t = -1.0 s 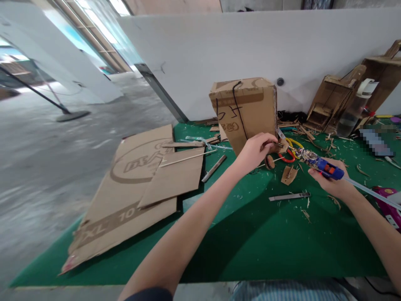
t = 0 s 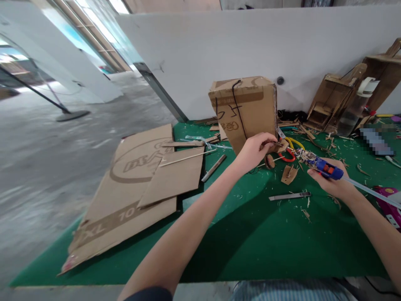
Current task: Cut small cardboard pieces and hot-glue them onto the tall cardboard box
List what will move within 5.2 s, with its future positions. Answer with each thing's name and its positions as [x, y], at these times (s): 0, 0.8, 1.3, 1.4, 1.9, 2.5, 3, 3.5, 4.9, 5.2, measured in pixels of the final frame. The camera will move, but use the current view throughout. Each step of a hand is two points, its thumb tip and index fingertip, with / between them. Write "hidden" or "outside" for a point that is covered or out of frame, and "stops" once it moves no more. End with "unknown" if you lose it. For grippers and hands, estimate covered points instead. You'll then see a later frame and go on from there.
blue hot glue gun: [321, 166] [319, 168] [322, 165] [322, 165] [316, 169] [315, 169] [313, 169] [311, 171] stops
small rounded cardboard piece: [282, 145] [282, 145] [281, 147] [281, 147] [279, 147] [278, 153] stops
left hand: [271, 144]/[277, 144] [270, 143]/[277, 144] [270, 144]/[277, 144] [270, 145]/[277, 144] [274, 142]/[275, 145] [276, 148]/[273, 146] [277, 150]/[274, 147] [275, 148]/[271, 145] stops
right hand: [306, 170]/[322, 177] [305, 172]/[320, 178] [307, 169]/[323, 177] [307, 169]/[322, 177] [303, 176]/[314, 180] [303, 175]/[313, 179] [301, 175]/[313, 180] [300, 178]/[313, 183] stops

